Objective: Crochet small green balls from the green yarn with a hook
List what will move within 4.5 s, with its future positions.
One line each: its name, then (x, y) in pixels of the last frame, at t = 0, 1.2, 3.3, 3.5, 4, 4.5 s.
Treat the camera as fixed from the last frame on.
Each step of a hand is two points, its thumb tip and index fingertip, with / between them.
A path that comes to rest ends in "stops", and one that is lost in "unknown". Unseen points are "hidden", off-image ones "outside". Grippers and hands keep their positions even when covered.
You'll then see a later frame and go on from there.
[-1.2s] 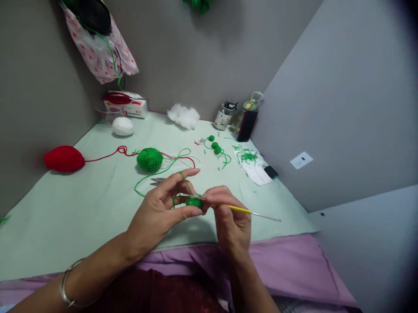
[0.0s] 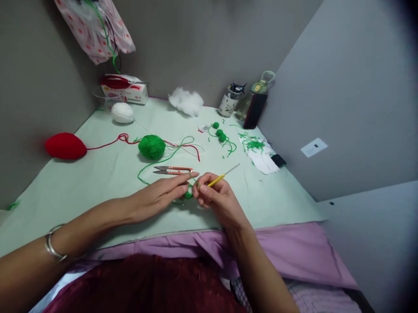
small green crocheted ball: (188, 192) (190, 191) (216, 188) (217, 184) (210, 182) (207, 186)
yellow-handled crochet hook: (216, 181) (212, 184) (244, 199) (245, 200) (235, 200) (251, 198)
left hand: (191, 189)/(202, 186) (201, 197)/(201, 199) (182, 195)/(185, 203) (209, 188)/(205, 175) (208, 189)/(212, 150) (211, 193)/(203, 146)
right hand: (199, 185)/(200, 189) (194, 189)/(197, 196) (220, 189)/(220, 183) (222, 185)/(223, 180) (216, 185)/(216, 174) (227, 188)/(225, 182)

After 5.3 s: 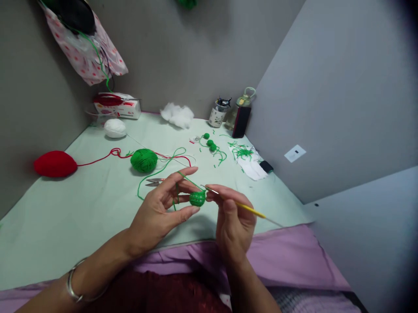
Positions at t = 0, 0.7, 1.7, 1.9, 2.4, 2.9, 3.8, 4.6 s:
small green crocheted ball: (198, 198) (197, 203) (196, 206) (195, 209) (196, 210) (192, 204) (194, 212) (197, 201)
yellow-handled crochet hook: (248, 209) (255, 198) (256, 212) (249, 198) (246, 202) (252, 205) (244, 193) (215, 248)
left hand: (199, 207)/(197, 172) (196, 209)/(202, 175) (200, 215)/(198, 174) (199, 218)/(202, 177) (199, 218)/(205, 181) (192, 205)/(203, 186) (204, 221)/(211, 193) (201, 203)/(201, 184)
right hand: (229, 198)/(222, 194) (228, 197)/(218, 198) (226, 204)/(217, 202) (232, 197)/(224, 201) (225, 204)/(215, 206) (232, 199)/(223, 198) (227, 197)/(218, 201) (205, 213)/(195, 211)

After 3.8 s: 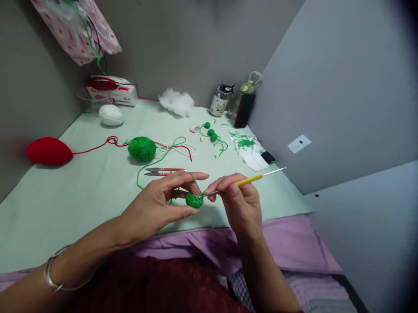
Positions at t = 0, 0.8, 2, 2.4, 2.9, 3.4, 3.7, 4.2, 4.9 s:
small green crocheted ball: (194, 200) (197, 190) (196, 198) (193, 200) (195, 203) (194, 204) (193, 204) (196, 203) (201, 205)
yellow-handled crochet hook: (247, 181) (215, 236) (223, 234) (252, 204) (248, 199) (245, 188) (248, 201) (249, 228) (234, 237)
left hand: (204, 209)/(211, 181) (201, 191)/(201, 173) (207, 204)/(208, 178) (196, 202)/(205, 177) (198, 207)/(208, 181) (203, 210)/(207, 182) (201, 208)/(205, 184) (201, 200)/(205, 180) (203, 201)/(208, 180)
right hand: (229, 185)/(219, 190) (205, 201)/(194, 199) (207, 204)/(199, 200) (225, 200)/(217, 198) (225, 199)/(218, 199) (225, 192)/(217, 195) (219, 202)/(208, 202) (216, 211)/(209, 204) (211, 209)/(202, 204)

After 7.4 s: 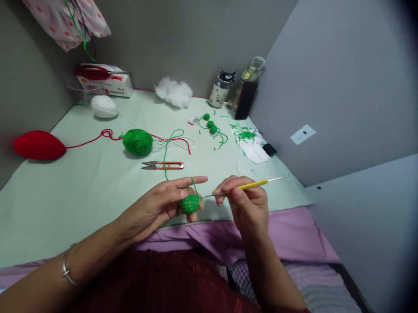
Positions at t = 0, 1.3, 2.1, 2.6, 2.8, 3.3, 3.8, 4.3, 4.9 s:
small green crocheted ball: (191, 203) (197, 197) (198, 198) (199, 201) (200, 201) (196, 198) (195, 198) (198, 191) (193, 194)
yellow-handled crochet hook: (251, 185) (257, 191) (258, 192) (255, 201) (248, 205) (243, 192) (247, 185) (213, 233) (254, 187)
left hand: (195, 190)/(208, 179) (197, 190)/(201, 187) (197, 193)/(201, 188) (201, 200)/(207, 184) (204, 207)/(207, 171) (207, 208)/(201, 160) (205, 205)/(203, 167) (201, 188)/(198, 164) (201, 197)/(202, 168)
right hand: (232, 188)/(225, 190) (232, 187)/(223, 188) (229, 188)/(223, 189) (223, 196)/(216, 195) (217, 199)/(208, 196) (219, 192)/(210, 192) (225, 190)/(214, 192) (202, 204)/(190, 198) (231, 188)/(224, 190)

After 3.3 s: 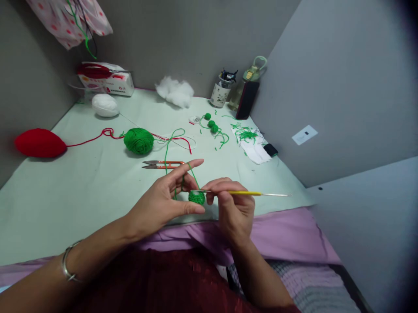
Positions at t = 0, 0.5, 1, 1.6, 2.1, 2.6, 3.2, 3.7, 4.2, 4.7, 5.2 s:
yellow-handled crochet hook: (244, 193) (249, 186) (214, 234) (255, 188) (252, 188) (246, 198) (250, 192) (221, 236) (255, 197) (253, 186) (246, 185)
left hand: (208, 208)/(201, 160) (206, 205)/(204, 167) (202, 188)/(198, 164) (202, 197)/(203, 168) (202, 195)/(209, 173) (205, 205)/(202, 164) (203, 205)/(202, 162) (203, 195)/(201, 170) (203, 201)/(201, 167) (201, 194)/(211, 178) (206, 202)/(207, 172)
right hand: (220, 192)/(211, 192) (226, 190)/(215, 192) (203, 205)/(191, 199) (232, 189)/(225, 190) (232, 190)/(224, 192) (219, 192)/(212, 189) (224, 193)/(215, 193) (205, 206)/(195, 202) (229, 193)/(221, 192) (234, 190)/(225, 192) (224, 187)/(216, 189)

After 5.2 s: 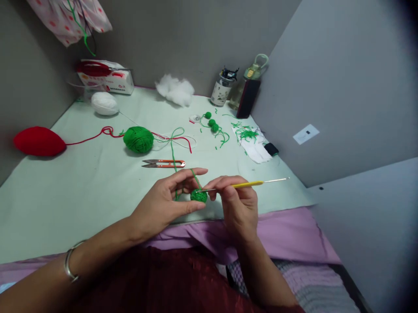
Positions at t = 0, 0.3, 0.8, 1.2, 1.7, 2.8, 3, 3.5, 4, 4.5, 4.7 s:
small green crocheted ball: (199, 197) (195, 196) (200, 188) (201, 190) (201, 189) (191, 196) (205, 200) (197, 198) (197, 196) (206, 196) (205, 200)
yellow-handled crochet hook: (246, 184) (249, 188) (231, 234) (249, 220) (216, 230) (249, 187) (250, 192) (247, 188) (252, 211) (224, 240) (250, 237)
left hand: (206, 201)/(207, 171) (207, 202)/(207, 172) (201, 190)/(197, 165) (204, 197)/(199, 161) (205, 192)/(198, 163) (196, 183)/(212, 178) (206, 196)/(212, 174) (209, 204)/(207, 168) (210, 203)/(203, 167) (210, 197)/(210, 171) (213, 201)/(214, 173)
right hand: (224, 186)/(216, 188) (223, 191)/(213, 192) (210, 209)/(201, 200) (218, 201)/(208, 198) (207, 202)/(197, 196) (231, 189)/(224, 190) (229, 192)/(221, 192) (227, 190)/(218, 191) (219, 203)/(208, 200) (210, 208)/(200, 209) (220, 212)/(215, 204)

